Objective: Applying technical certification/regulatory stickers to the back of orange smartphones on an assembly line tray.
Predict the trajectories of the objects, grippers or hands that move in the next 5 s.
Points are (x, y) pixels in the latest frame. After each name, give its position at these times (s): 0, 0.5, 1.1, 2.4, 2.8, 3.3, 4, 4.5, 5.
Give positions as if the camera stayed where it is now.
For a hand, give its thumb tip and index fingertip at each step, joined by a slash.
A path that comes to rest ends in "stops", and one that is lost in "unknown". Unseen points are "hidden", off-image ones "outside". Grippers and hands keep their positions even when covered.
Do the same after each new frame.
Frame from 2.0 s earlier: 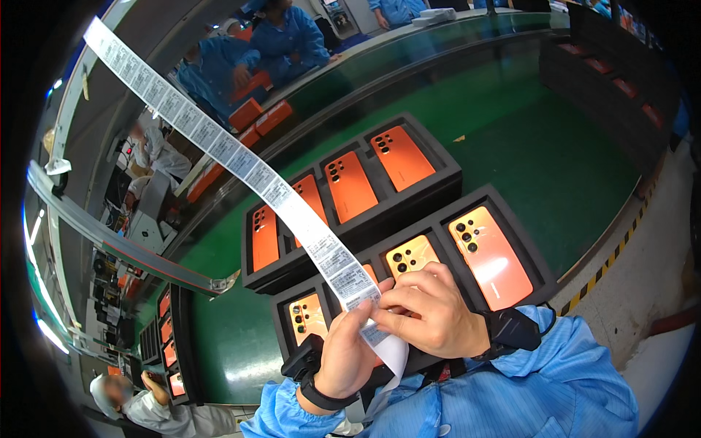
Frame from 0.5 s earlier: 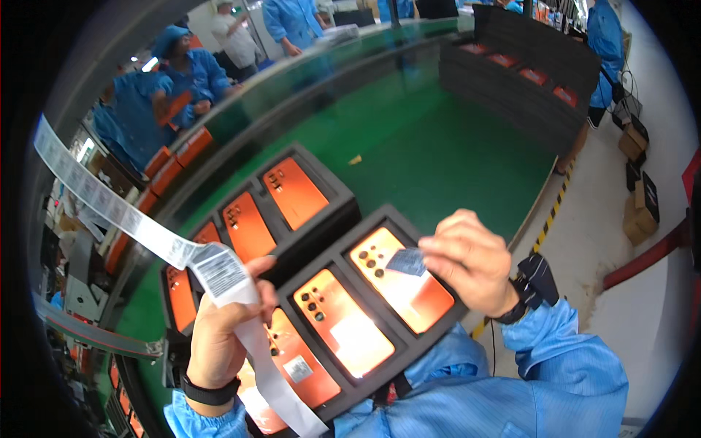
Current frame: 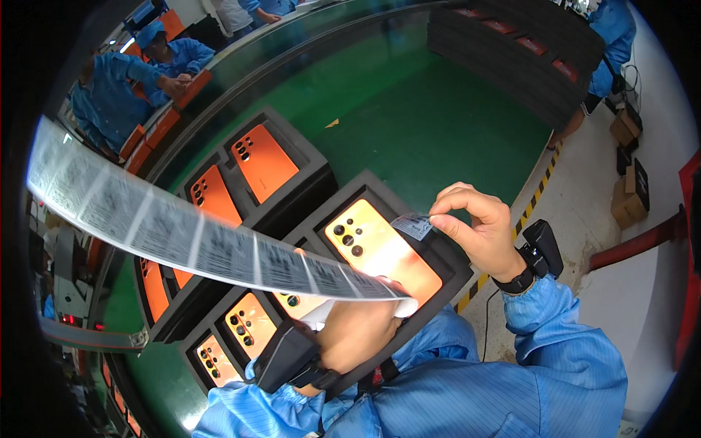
long strip of printed labels: (181, 235) (170, 251) (183, 282) hidden (188, 216) (190, 190) (181, 194) (120, 188) (107, 175)
small silver certification sticker: (412, 226) (397, 224) (405, 216) (388, 266) (388, 266) (389, 266) (381, 262) (388, 266) (388, 266)
clear protective phone film: (383, 257) (382, 253) (382, 250) hidden (339, 218) (339, 218) (336, 216) (338, 224) (343, 221)
right hand: (432, 225)/(435, 214) (415, 222)/(412, 213) (420, 211)/(415, 208) (385, 258)/(393, 255) (385, 257)/(393, 256) (385, 258)/(394, 255) (381, 264)/(376, 239) (385, 251)/(355, 230) (389, 237)/(369, 215)

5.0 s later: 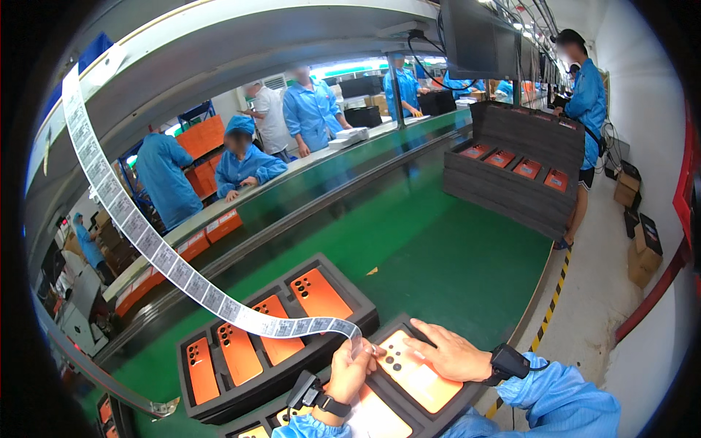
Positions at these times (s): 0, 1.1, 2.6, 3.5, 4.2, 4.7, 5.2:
long strip of printed labels: (181, 274) (177, 277) (184, 277) (130, 374) (174, 380) (182, 383) (203, 379)
black foam tray with four orange phones: (263, 337) (263, 337) (263, 337) (264, 343) (297, 412) (337, 430) (348, 415)
clear protective phone film: (386, 349) (402, 365) (410, 371) (418, 383) hidden hidden hidden
left hand: (370, 347)/(374, 350) (404, 383)/(402, 383) (405, 380)/(405, 380) outside outside outside outside
right hand: (421, 360)/(406, 344) (428, 364)/(418, 357) (425, 371)/(417, 358) (319, 365)/(309, 347) (373, 433)/(361, 421) outside (476, 345)/(471, 320)

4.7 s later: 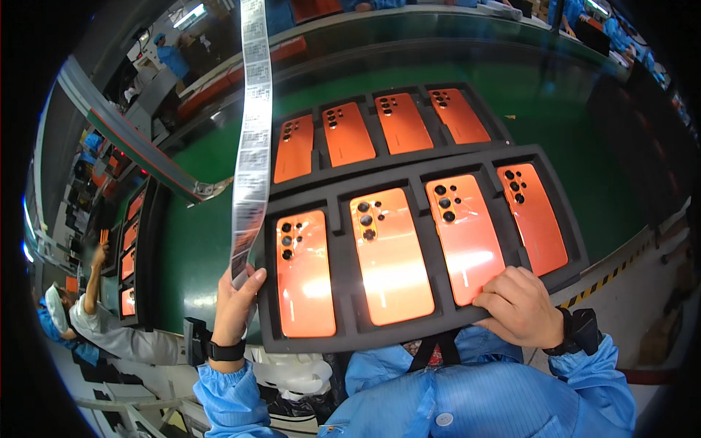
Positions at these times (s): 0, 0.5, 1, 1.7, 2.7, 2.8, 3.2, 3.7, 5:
long strip of printed labels: (255, 142) (287, 141) (291, 145) (296, 78) (289, 90) (278, 95) (246, 145) (224, 125) (225, 129)
black foam tray with four orange phones: (425, 250) (425, 246) (415, 252) (412, 250) (400, 254) stops
small silver certification sticker: hidden hidden hidden hidden hidden hidden (239, 308) (255, 312) (264, 333)
clear protective phone film: (305, 274) (304, 266) (303, 272) (333, 266) (315, 281) (315, 281) hidden hidden hidden
left hand: (259, 271)/(256, 274) (267, 271)/(253, 262) (268, 279)/(255, 274) (278, 306)/(279, 290) (247, 310)/(265, 306) (231, 308)/(257, 307) (228, 308)/(274, 309) (260, 320)/(295, 318) (253, 316)/(277, 296)
right hand: (483, 325)/(481, 304) (589, 237)/(592, 211) (581, 252)/(573, 225) (586, 244)/(576, 225) unknown

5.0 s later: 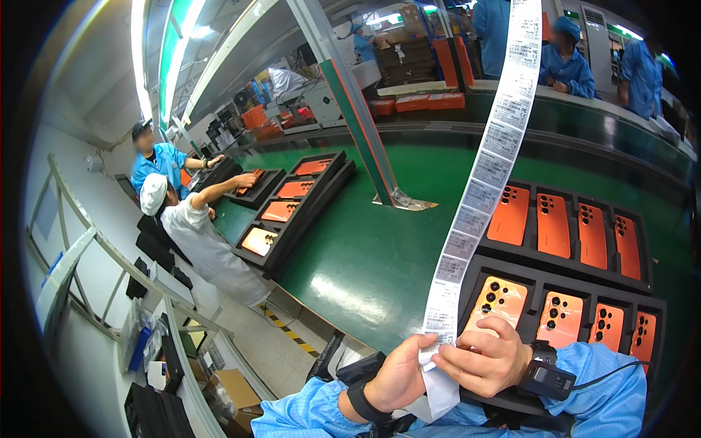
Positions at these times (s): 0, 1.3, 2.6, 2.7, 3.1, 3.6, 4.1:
long strip of printed labels: (490, 175) (532, 210) (578, 195) (575, 191) (506, 195) (501, 199) (501, 198)
small silver certification sticker: (432, 356) (571, 323) (547, 337) (524, 341) (485, 336) (480, 341) (481, 341)
clear protective phone film: hidden (488, 334) (494, 315) (496, 296) (511, 264) stops
left hand: (428, 337)/(454, 331) (456, 372)/(467, 361) (488, 292)/(494, 286) (502, 264)/(504, 262) (502, 244)/(503, 247) stops
right hand: (457, 366)/(445, 356) (576, 330)/(589, 313) (556, 331)/(558, 319) (539, 332)/(539, 321) (491, 328)/(494, 326) (485, 333)/(492, 332) (485, 334)/(492, 333)

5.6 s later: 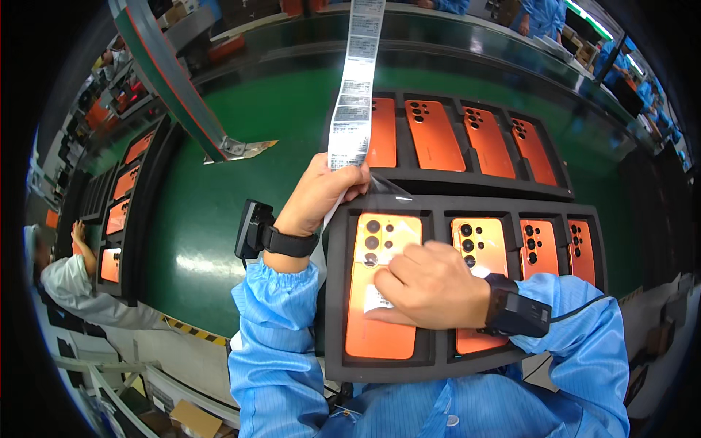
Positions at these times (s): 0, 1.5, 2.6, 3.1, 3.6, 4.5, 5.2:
long strip of printed labels: (354, 104) (341, 107) (405, 24) outside (292, 12) (422, 100) (409, 95)
small silver certification sticker: hidden (385, 345) (641, 283) (632, 251) (609, 244) (489, 300) (482, 293)
clear protective phone film: (388, 194) (405, 256) hidden hidden hidden hidden hidden
clear protective phone film: (480, 283) (480, 283) (480, 283) (469, 268) (463, 270) (458, 199) (460, 199)
left hand: (363, 174)/(369, 179) (358, 305)/(392, 281) (436, 356)/(442, 328) (425, 338)/(421, 328) (416, 346)/(426, 332) (441, 180)/(440, 183) (440, 178)/(439, 179)
right hand: (379, 305)/(393, 284) (405, 339)/(390, 329) (585, 283)/(603, 266) (581, 252)/(597, 239) (568, 247)/(576, 233) (486, 293)/(486, 290) (478, 285)/(482, 282)

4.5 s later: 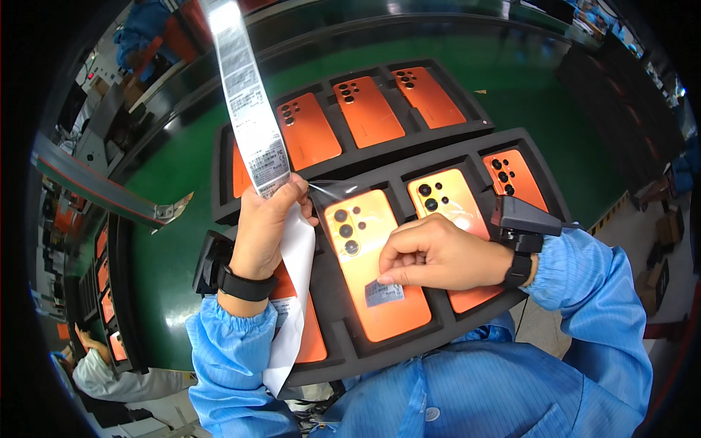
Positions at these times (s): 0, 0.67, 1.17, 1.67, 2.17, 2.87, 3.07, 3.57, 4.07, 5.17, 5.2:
long strip of printed labels: (252, 120) (238, 124) (240, 118) (241, 114) (233, 113) (185, 16) (210, 25) (177, 51) outside (281, 107) (251, 121)
small silver certification sticker: hidden hidden hidden hidden hidden hidden hidden (337, 285) (346, 274) (526, 186) (529, 185)
clear protective phone film: (336, 192) (339, 190) (337, 190) (338, 191) (333, 189) (343, 223) (382, 269) hidden hidden (375, 258) (375, 258)
left hand: (303, 184)/(305, 186) (300, 183)/(303, 183) (299, 184)/(303, 182) (300, 185)/(302, 184) (296, 183)/(302, 182) (297, 194)/(301, 198) (278, 228)/(300, 219) (326, 265)/(350, 229) (315, 237)/(350, 212) (448, 304)/(450, 285) (449, 309)/(450, 292)
right hand: (388, 281)/(394, 276) (385, 273)/(393, 267) (383, 272)/(392, 267) (383, 273)/(387, 267) (386, 283)/(384, 263) (357, 272)/(320, 198) (376, 316)/(341, 274) (354, 275)/(343, 254) (378, 266)/(356, 255) (534, 190)/(546, 166) (538, 189)/(550, 166)

